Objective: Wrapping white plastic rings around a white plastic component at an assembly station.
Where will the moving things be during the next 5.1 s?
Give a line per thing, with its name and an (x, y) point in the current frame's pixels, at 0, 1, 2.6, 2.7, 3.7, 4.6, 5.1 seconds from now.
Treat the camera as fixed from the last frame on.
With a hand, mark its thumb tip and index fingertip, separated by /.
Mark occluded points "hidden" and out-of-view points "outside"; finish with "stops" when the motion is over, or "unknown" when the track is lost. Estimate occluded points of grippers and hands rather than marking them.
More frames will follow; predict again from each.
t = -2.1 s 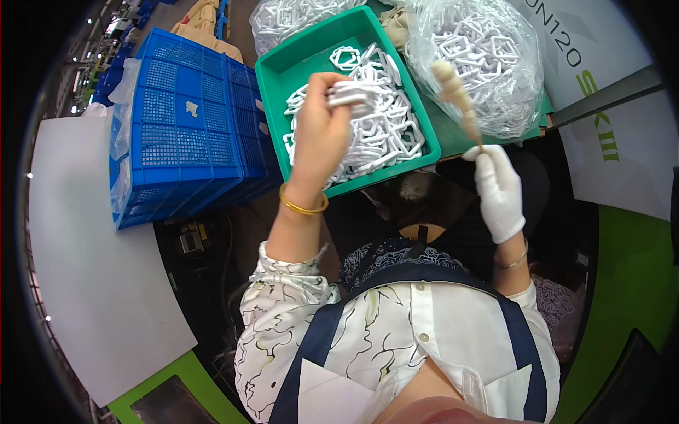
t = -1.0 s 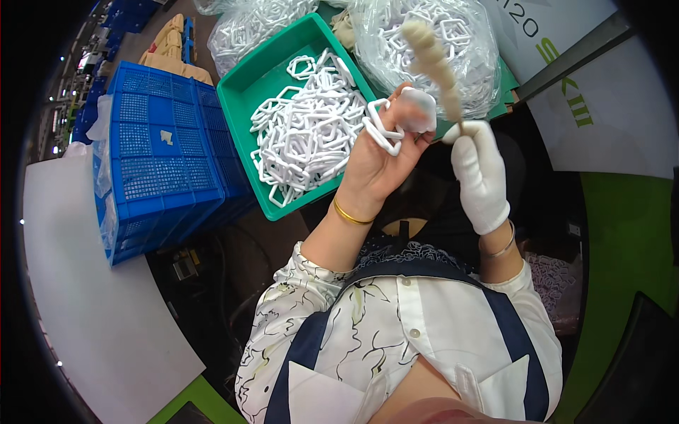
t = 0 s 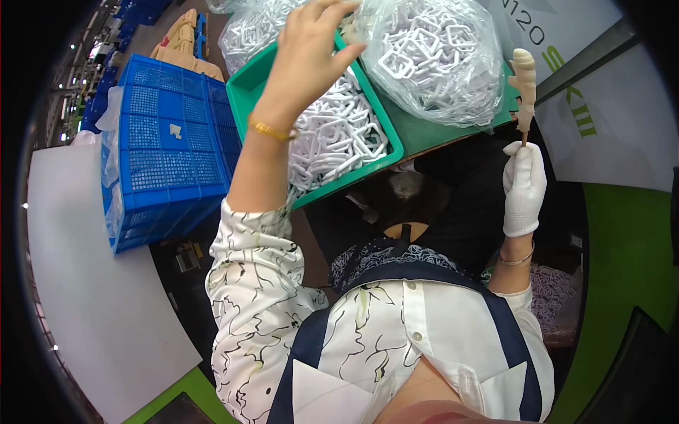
cloth-wrapped stick tool: (526, 95) (479, 84) (422, 100) (420, 101) (351, 108) (378, 95) (406, 84)
bunch of white plastic rings: hidden (329, 123) (293, 143) (298, 139) (321, 119) (359, 114) (390, 138)
left hand: (358, 40)/(358, 15) (337, 128)/(334, 118) (289, 147)/(296, 129) (291, 146)/(299, 129) (315, 120)/(314, 103) (364, 109)/(365, 94) (400, 116)/(425, 101)
right hand: (527, 145)/(506, 151) (489, 137)/(475, 146) (446, 148)/(437, 154) (445, 148)/(436, 155) (392, 155)/(385, 158) (409, 149)/(409, 137) (406, 153)/(411, 135)

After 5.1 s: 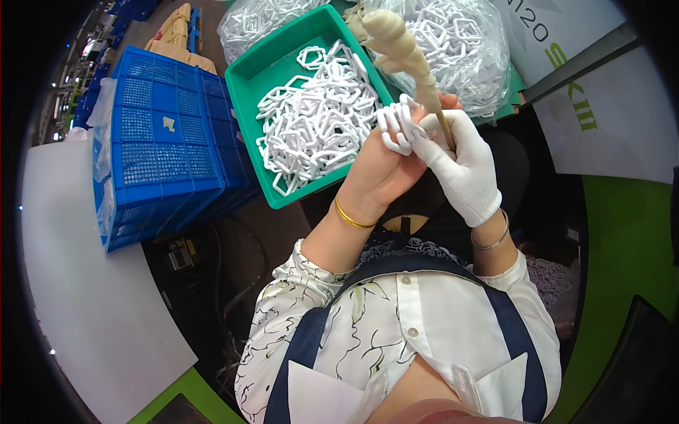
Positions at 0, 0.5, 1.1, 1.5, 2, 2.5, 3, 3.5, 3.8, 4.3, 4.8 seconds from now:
cloth-wrapped stick tool: (419, 72) (412, 91) (416, 89) (388, 98) (453, 80) (532, 76) (521, 44) hidden (524, 12) (469, 18) (496, 17)
bunch of white plastic rings: (401, 125) (415, 127) (396, 122) (400, 114) (397, 105) outside hidden hidden hidden hidden hidden
clear plastic bag of white rings: (448, 49) (448, 49) (448, 49) (448, 49) (448, 49) (448, 49) (440, 41) (455, 14) (440, 37) stops
left hand: (411, 104)/(435, 90) (420, 117)/(434, 99) (402, 114)/(411, 89) (401, 109)/(416, 87) (391, 109)/(399, 83) outside (400, 21)/outside outside outside (441, 48)/(448, 38) (449, 33)/(448, 9)
right hand: (418, 141)/(423, 122) (428, 146)/(443, 127) (454, 132)/(452, 132) (412, 161)/(427, 147) (468, 130)/(463, 135) (531, 125)/(516, 128) (511, 77)/(514, 73) outside (513, 45)/(514, 51) (482, 50)/(484, 44) (503, 62)/(500, 54)

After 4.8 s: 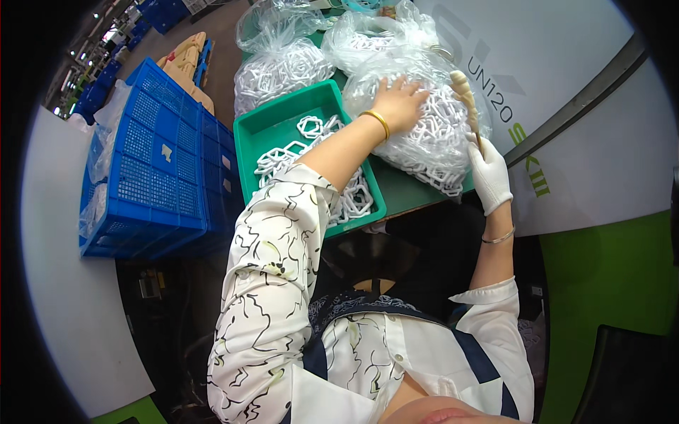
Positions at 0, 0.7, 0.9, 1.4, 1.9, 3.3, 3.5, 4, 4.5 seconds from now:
cloth-wrapped stick tool: (468, 104) (490, 133) (472, 146) (451, 147) (440, 148) (427, 160) (371, 163) (412, 154) (393, 158)
bunch of white plastic rings: hidden hidden hidden (338, 156) (342, 144) (318, 159) (335, 169) (389, 192) (401, 201)
left hand: (428, 117)/(430, 95) (380, 105)/(382, 92) (302, 141)/(306, 133) (329, 163)/(340, 152) (338, 146)/(346, 138) (313, 163)/(319, 154) (324, 172)/(335, 156) (382, 187)/(391, 174) (387, 195)/(394, 182)
right hand: (469, 144)/(468, 136) (483, 170)/(478, 159) (465, 181)/(455, 174) (447, 186)/(437, 181) (441, 187)/(431, 183) (432, 198)/(423, 193) (392, 207)/(382, 205) (395, 211)/(404, 190) (400, 210)/(402, 200)

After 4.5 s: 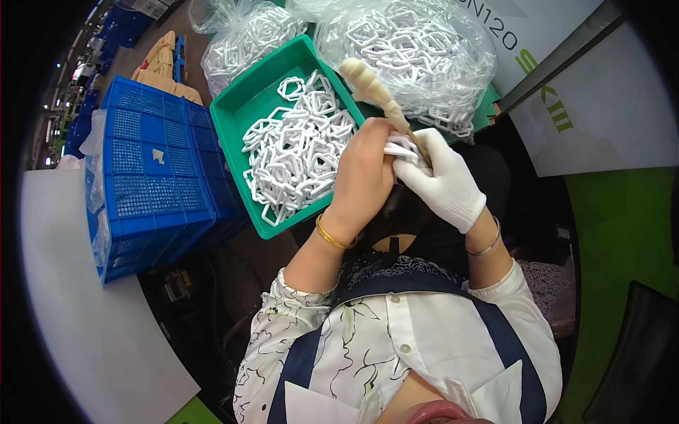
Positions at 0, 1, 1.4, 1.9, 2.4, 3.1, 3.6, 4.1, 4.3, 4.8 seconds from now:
cloth-wrapped stick tool: (386, 103) (406, 111) (444, 111) (438, 91) (434, 84) (400, 100) (408, 113) (392, 134) (509, 98) (531, 106)
bunch of white plastic rings: (404, 151) (405, 159) (382, 152) (397, 152) (392, 150) (395, 148) (382, 148) (388, 133) (338, 76) hidden
left hand: (387, 146)/(391, 130) (401, 154)/(404, 120) (384, 137)/(403, 123) (395, 145)/(410, 125) (387, 145)/(403, 124) (394, 140)/(407, 124) (385, 136)/(395, 117) (386, 143)/(388, 117) (340, 84)/(335, 54) (397, 69)/(402, 44)
right hand: (405, 162)/(405, 149) (407, 180)/(410, 166) (445, 163)/(442, 157) (432, 148)/(429, 143) (446, 138)/(430, 134) (412, 156)/(428, 149) (419, 170)/(426, 166) (432, 164)/(433, 170) (510, 141)/(495, 154) (526, 146)/(509, 157)

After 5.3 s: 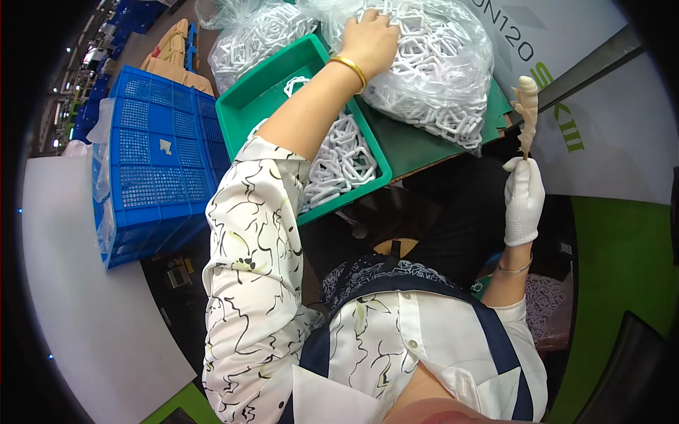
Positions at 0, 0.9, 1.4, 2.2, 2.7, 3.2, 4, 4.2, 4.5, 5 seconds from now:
cloth-wrapped stick tool: (527, 116) (490, 100) (477, 100) (452, 102) (453, 106) (458, 106) (451, 103) (450, 101) (454, 110) (411, 123)
bunch of white plastic rings: hidden hidden hidden hidden (279, 115) (288, 103) (264, 114) (299, 116) (289, 111) (335, 161)
left hand: (395, 40)/(391, 33) (366, 71)/(382, 61) (391, 132)/(399, 90) (303, 126)/(300, 108) (282, 114)/(284, 106) (293, 108)/(289, 103) (266, 116)/(272, 109) (290, 124)/(303, 113) (281, 116)/(292, 103) (331, 135)/(335, 139)

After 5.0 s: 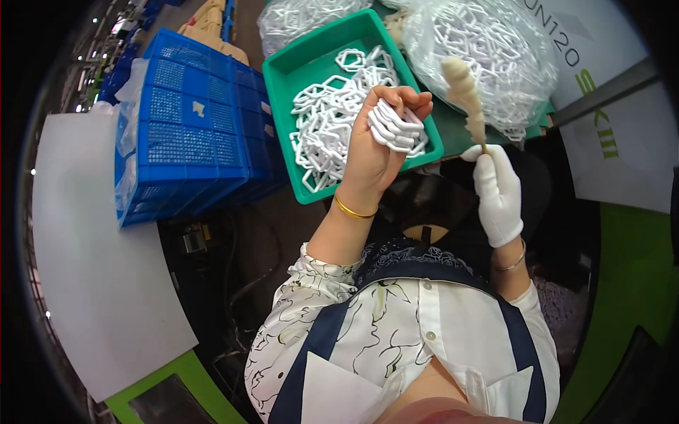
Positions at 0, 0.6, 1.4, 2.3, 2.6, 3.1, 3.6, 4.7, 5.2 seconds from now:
cloth-wrapped stick tool: (470, 104) (466, 118) (489, 175) (491, 164) (533, 167) (547, 141) (501, 144) (571, 152) (568, 151)
bunch of white plastic rings: (396, 127) (428, 138) (471, 153) (478, 186) (471, 183) (480, 176) (480, 172) (472, 121) hidden
left hand: (394, 101)/(398, 105) (434, 115)/(441, 103) (486, 145)/(492, 135) (488, 180)/(496, 175) (484, 167)/(501, 167) (488, 164)/(502, 147) (490, 164)/(504, 146) (468, 116)/(473, 86) (478, 65)/(489, 60)
right hand: (482, 156)/(469, 156) (448, 178)/(467, 140) (505, 204)/(500, 193) (499, 201)/(495, 196) (519, 207)/(517, 199) (511, 181)/(524, 175) (488, 185)/(502, 176) (564, 192)/(548, 195) (561, 191)/(546, 194)

